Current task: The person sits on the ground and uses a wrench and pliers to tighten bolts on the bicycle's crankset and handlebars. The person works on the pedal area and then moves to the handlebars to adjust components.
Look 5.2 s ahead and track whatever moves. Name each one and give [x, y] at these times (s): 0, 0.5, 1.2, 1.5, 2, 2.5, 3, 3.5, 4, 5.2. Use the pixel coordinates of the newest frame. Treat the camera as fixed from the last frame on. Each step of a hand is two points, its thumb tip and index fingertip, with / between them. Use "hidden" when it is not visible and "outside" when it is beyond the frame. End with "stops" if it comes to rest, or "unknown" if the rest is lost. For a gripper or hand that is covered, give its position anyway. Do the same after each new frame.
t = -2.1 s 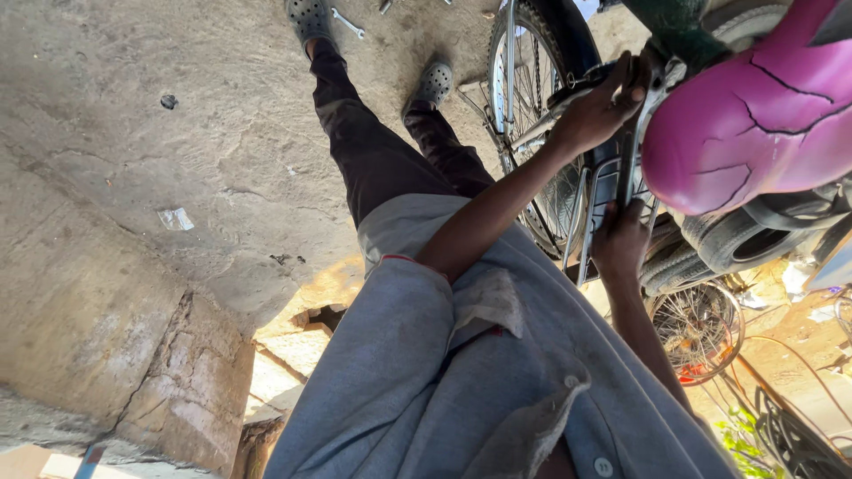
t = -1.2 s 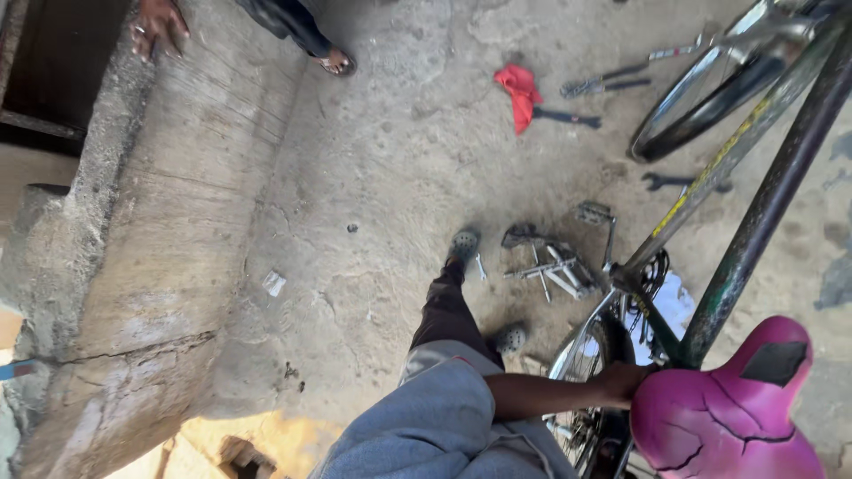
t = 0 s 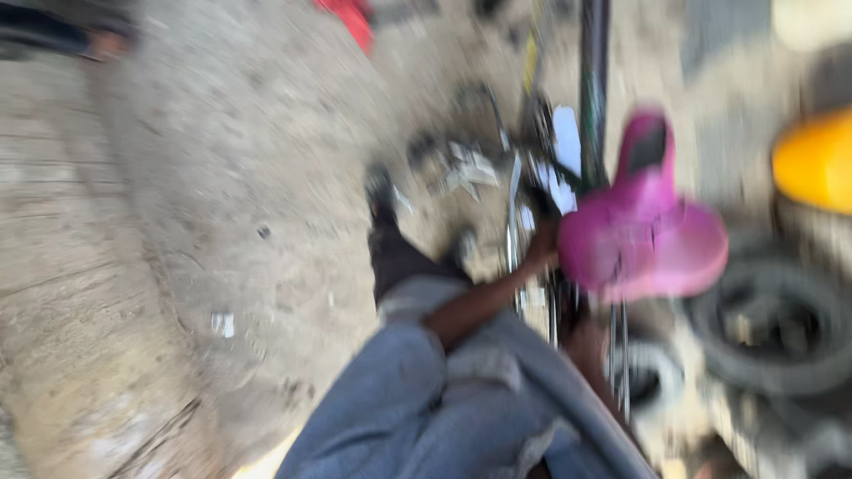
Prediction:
large silver adjustable wrench: hidden hidden [465, 182] [424, 106] outside outside outside outside outside outside
left hand: [581, 230]/[578, 211] [569, 208]/[567, 200] [460, 152]/[446, 156] [417, 62]/[414, 71] outside outside outside outside outside outside
right hand: [566, 301]/[576, 296] [567, 293]/[573, 295] [458, 185]/[459, 203] [418, 97]/[413, 119] outside outside outside outside outside outside

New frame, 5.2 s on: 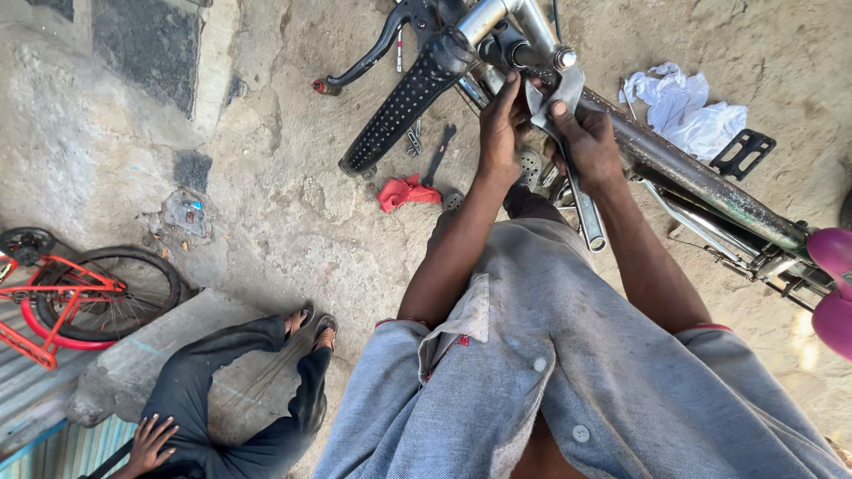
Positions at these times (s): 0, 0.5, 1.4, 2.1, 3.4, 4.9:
large silver adjustable wrench: [568, 149] [559, 152] [577, 77] [599, 93] [593, 93] [601, 97]
left hand: [513, 80]/[534, 82] [496, 71]/[511, 91] [511, 86]/[475, 28] [509, 93]/[491, 18] [407, 135]/[387, 134] [399, 118]/[358, 116]
right hand: [554, 104]/[543, 120] [545, 120]/[538, 141] [577, 61]/[565, 53] [562, 66]/[560, 74] [582, 98]/[623, 96] [580, 97]/[623, 97]

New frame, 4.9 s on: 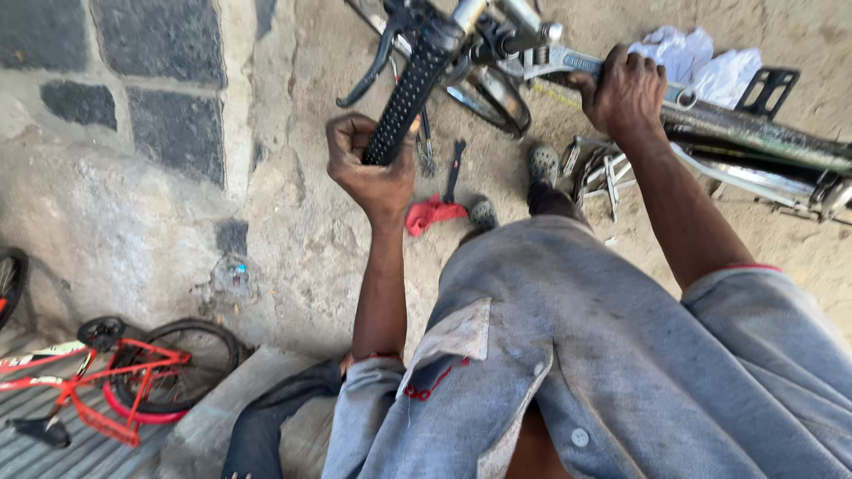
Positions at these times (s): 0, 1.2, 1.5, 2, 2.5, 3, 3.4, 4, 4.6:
large silver adjustable wrench: [599, 71] [648, 133] [640, 151] [646, 146] [591, 219] [608, 311] [647, 324] [739, 353] [676, 273]
left hand: [410, 121]/[373, 128] [459, 44]/[444, 34] [482, 20]/[469, 5] [473, 33]/[467, 28] [594, 185]/[611, 189] [626, 282]/[648, 272] [706, 267]/[703, 278] [761, 266]/[760, 289] [679, 214]/[680, 232]
right hand: [578, 75]/[621, 66] [657, 157]/[653, 190] [649, 171]/[646, 208] [655, 165]/[660, 200] [579, 219]/[584, 228] [591, 288]/[587, 275] [636, 302]/[630, 289] [737, 327]/[717, 321] [679, 266]/[664, 265]

